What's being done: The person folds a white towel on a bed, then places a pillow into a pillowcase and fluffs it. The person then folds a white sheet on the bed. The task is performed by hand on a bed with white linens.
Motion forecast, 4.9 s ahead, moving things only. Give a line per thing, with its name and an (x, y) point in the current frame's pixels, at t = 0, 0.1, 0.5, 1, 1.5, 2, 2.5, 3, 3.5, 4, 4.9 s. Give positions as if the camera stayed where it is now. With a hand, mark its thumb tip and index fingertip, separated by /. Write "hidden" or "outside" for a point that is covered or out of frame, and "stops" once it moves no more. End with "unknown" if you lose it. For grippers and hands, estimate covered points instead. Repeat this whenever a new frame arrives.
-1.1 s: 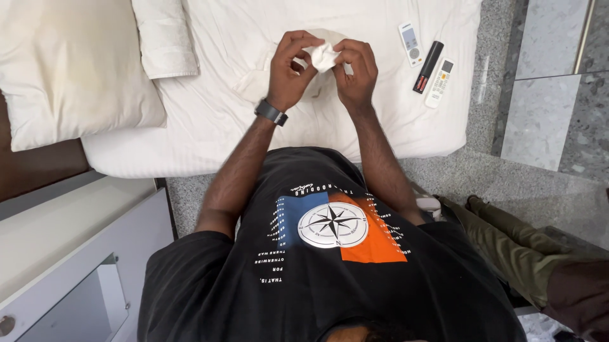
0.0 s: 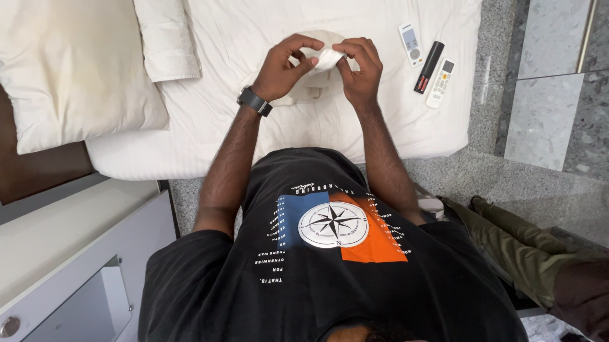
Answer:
white cloth pillowcase: (322, 66) (323, 66) (319, 62) (305, 60) (308, 61) (326, 59) (326, 59) (301, 62) (297, 66) (287, 60) (323, 62)
left hand: (316, 58)/(319, 49) (318, 64)/(321, 52) (312, 49)/(312, 48) (284, 14)/(292, 12) (280, 14)/(294, 5) (286, 20)/(287, 16) (307, 36)/(314, 35) (281, 17)/(291, 34) (278, 26)/(289, 17) (256, 14)/(263, 18) (322, 65)/(319, 58)
right hand: (335, 56)/(335, 47) (335, 56)/(334, 46) (334, 53)/(334, 46) (323, 58)/(326, 58) (328, 62)/(324, 52) (366, 18)/(357, 14) (364, 22)/(357, 20) (330, 63)/(326, 64) (302, 86)/(338, 35) (315, 70)/(313, 71) (348, 43)/(331, 57)

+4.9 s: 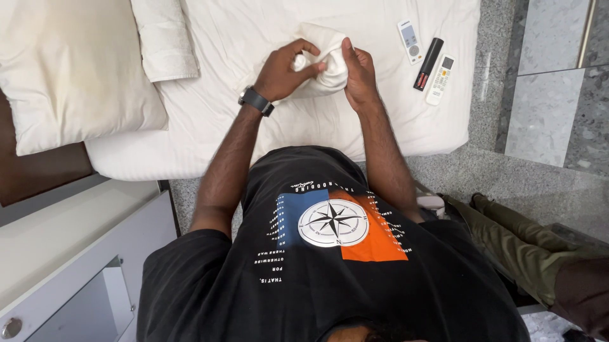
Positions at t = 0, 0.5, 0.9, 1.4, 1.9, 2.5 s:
white cloth pillowcase: (322, 61) (315, 72) (313, 53) (308, 66) (308, 72) (311, 67)
left hand: (321, 63)/(318, 57) (316, 62)/(321, 82) (299, 45)/(307, 46) (308, 42)/(311, 54) (313, 47)/(316, 59) (310, 43)/(313, 55)
right hand: (347, 41)/(330, 56) (322, 62)/(322, 62) (335, 46)/(335, 50) (327, 52)/(332, 48) (321, 57)/(324, 54) (327, 51)/(331, 50)

